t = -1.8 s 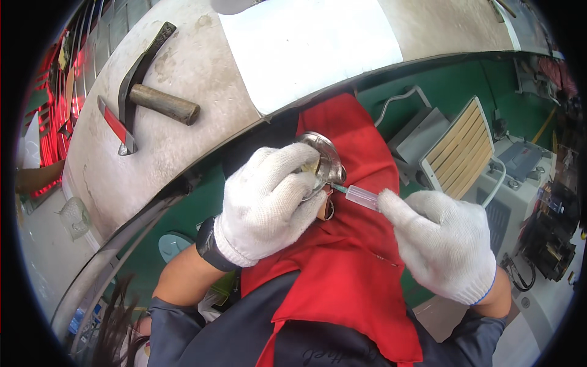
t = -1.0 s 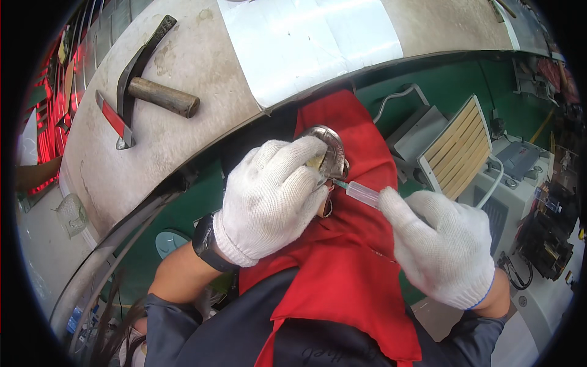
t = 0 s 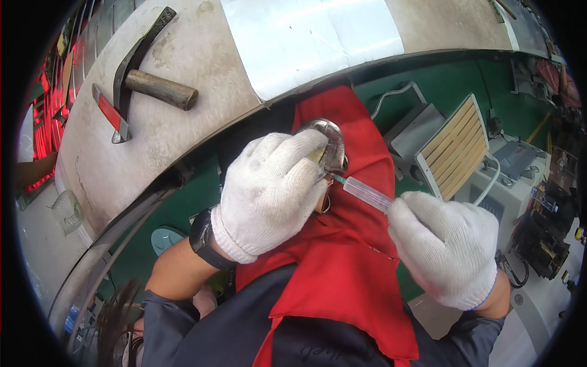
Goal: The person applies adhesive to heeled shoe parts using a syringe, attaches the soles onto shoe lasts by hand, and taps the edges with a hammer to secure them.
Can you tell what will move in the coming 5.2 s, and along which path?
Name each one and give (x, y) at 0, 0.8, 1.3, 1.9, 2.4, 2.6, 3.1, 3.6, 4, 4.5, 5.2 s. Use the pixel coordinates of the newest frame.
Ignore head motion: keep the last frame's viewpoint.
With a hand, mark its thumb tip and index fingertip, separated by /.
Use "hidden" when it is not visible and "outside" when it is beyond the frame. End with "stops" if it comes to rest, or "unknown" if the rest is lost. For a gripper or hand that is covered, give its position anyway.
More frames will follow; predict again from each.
metallic heeled sandal: (328, 161) (326, 160) (324, 154) (322, 158) (319, 160) (320, 161) (301, 153) (313, 166) (341, 172) (345, 179) (346, 178)
clear syringe with green needle hub: (369, 195) (392, 169) (365, 142) (370, 139) (363, 124) (377, 136) (343, 160) (361, 155) (410, 158) (419, 158) (414, 183)
left hand: (315, 178)/(315, 171) (315, 177)/(311, 166) (319, 176)/(321, 159) (311, 170)/(312, 161) (305, 167)/(304, 165) (305, 167)/(305, 158) (310, 158)/(280, 141) (309, 176)/(299, 142) (343, 191)/(321, 149) (364, 223)/(364, 198) (376, 231)/(375, 220)
right hand: (409, 235)/(398, 203) (415, 203)/(411, 173) (331, 154)/(336, 137) (333, 157)/(337, 139) (328, 152)/(330, 124) (335, 159)/(337, 134) (314, 165)/(316, 154) (327, 163)/(329, 155) (354, 173)/(363, 129) (368, 166)/(371, 151) (380, 188)/(385, 169)

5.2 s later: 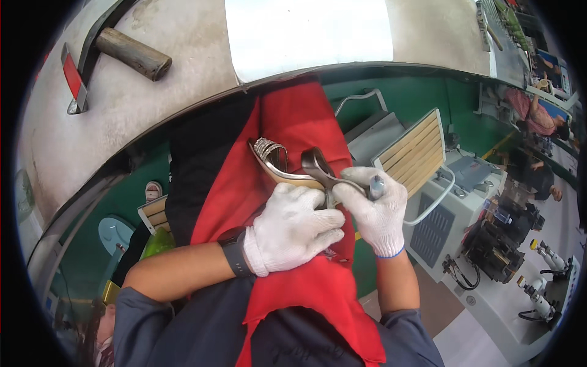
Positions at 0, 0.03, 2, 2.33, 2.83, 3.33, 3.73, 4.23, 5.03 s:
metallic heeled sandal: (307, 176) (307, 175) (307, 174) (311, 171) (311, 167) (308, 166) (306, 162) (309, 159) (255, 168)
clear syringe with green needle hub: (376, 187) (377, 185) (363, 156) (396, 166) (367, 161) (356, 155) (358, 136) (393, 151) (277, 103)
left hand: (336, 232)/(335, 220) (336, 231)/(335, 220) (323, 230)/(326, 218) (327, 230)/(331, 212) (329, 221)/(328, 207) (334, 219)/(332, 206) (326, 220)/(330, 206) (319, 215)/(313, 182) (265, 185)/(244, 168)
right hand: (341, 189)/(347, 170) (341, 186)/(347, 171) (338, 161)/(350, 168) (351, 169)/(362, 149) (336, 162)/(350, 152) (328, 159)/(349, 150) (328, 146)/(351, 146) (343, 153)/(356, 122) (261, 123)/(272, 125)

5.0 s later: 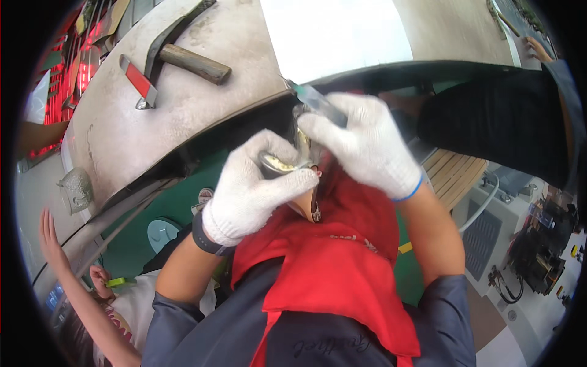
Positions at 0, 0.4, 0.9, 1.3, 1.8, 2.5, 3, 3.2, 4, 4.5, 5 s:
metallic heeled sandal: (304, 161) (297, 172) (295, 175) (294, 174) (307, 175) (311, 169) (333, 184) (334, 181) (326, 139) (308, 127) (318, 133)
clear syringe with green needle hub: (320, 105) (323, 137) (313, 139) (380, 162) (352, 167) (354, 134) (390, 136) (399, 142) (370, 113) (372, 130) (342, 114)
left hand: (312, 175)/(294, 162) (295, 183)/(285, 174) (283, 201)/(275, 196) (285, 202)/(275, 187) (299, 219)/(298, 204) (333, 238)/(331, 205) (359, 239)/(366, 216) (357, 240)/(361, 216) (317, 128)/(335, 125) (317, 134)/(327, 122) (339, 147)/(331, 127)
right hand: (307, 121)/(317, 124) (304, 154)/(305, 142) (299, 161)/(297, 145) (342, 171)/(343, 160) (326, 178)/(338, 184) (321, 150)/(325, 134) (349, 145)/(352, 134) (355, 147)/(360, 135) (341, 119)/(361, 101) (380, 158)/(377, 115) (396, 130)/(355, 96)

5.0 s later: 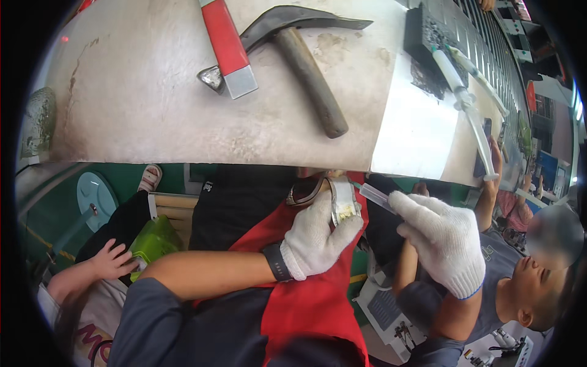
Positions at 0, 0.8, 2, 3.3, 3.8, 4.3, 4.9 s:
metallic heeled sandal: (337, 193) (336, 197) (335, 197) (335, 197) (336, 197) (336, 200) (319, 204)
clear syringe with green needle hub: (379, 198) (360, 187) (358, 184) (358, 183) (356, 183) (361, 187) (381, 205)
left hand: (354, 216)/(348, 190) (362, 226)/(346, 201) (364, 227)/(345, 206) (362, 228)/(351, 201) (361, 230)/(349, 197) (358, 234)/(351, 199) (319, 235)/(326, 208)
right hand: (410, 227)/(402, 195) (400, 208)/(383, 184) (392, 199)/(379, 180) (402, 195)/(382, 178) (400, 194)/(380, 178) (404, 198)/(385, 181) (402, 223)/(399, 202)

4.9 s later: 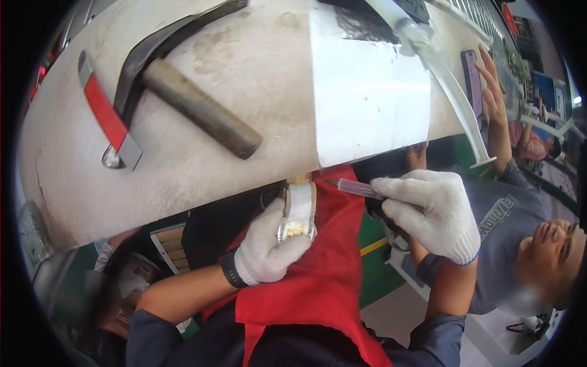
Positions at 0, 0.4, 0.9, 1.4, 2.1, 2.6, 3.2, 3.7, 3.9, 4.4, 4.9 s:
metallic heeled sandal: (298, 202) (292, 206) (288, 211) (290, 212) (294, 212) (294, 212) (296, 210) (301, 208) (307, 204) (307, 198) (309, 197)
clear syringe with green needle hub: (360, 189) (354, 192) (352, 191) (354, 192) (351, 196) (352, 198) (351, 199) (358, 200) (348, 198) (330, 200) (329, 199)
left hand: (305, 235)/(308, 202) (301, 240)/(306, 200) (294, 252)/(300, 211) (291, 256)/(305, 216) (289, 259)/(299, 244) (288, 259)/(299, 245) (290, 257)/(297, 245) (309, 254)/(309, 245) (313, 228)/(316, 215) (312, 221)/(324, 202) (316, 215)/(327, 202)
right hand: (391, 203)/(381, 181) (385, 204)/(375, 188) (385, 200)/(376, 187) (386, 197)/(376, 185) (389, 201)/(375, 187) (386, 203)/(371, 191) (383, 205)/(373, 192) (394, 219)/(380, 190) (387, 220)/(365, 193) (371, 213)/(350, 197) (368, 204)/(347, 189)

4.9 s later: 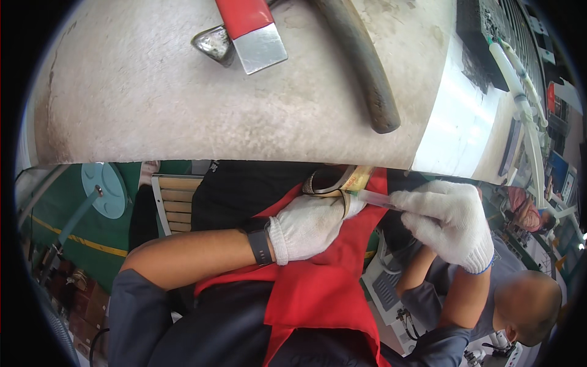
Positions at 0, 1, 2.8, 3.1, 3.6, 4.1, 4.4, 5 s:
clear syringe with green needle hub: (378, 199) (378, 197) (374, 201) (375, 202) (374, 202) (372, 204) (372, 205) (387, 209)
left hand: (346, 210)/(357, 201) (349, 209)/(357, 201) (351, 211)/(347, 213) (349, 213)/(351, 211) (341, 215)/(350, 209) (345, 217)/(348, 213) (345, 220)/(351, 214) (342, 218)/(353, 212)
right hand: (411, 215)/(399, 195) (412, 209)/(401, 191) (407, 211)/(398, 195) (409, 212)/(399, 195) (410, 211)/(398, 195) (407, 212)/(397, 197) (407, 213)/(397, 199) (417, 221)/(408, 205)

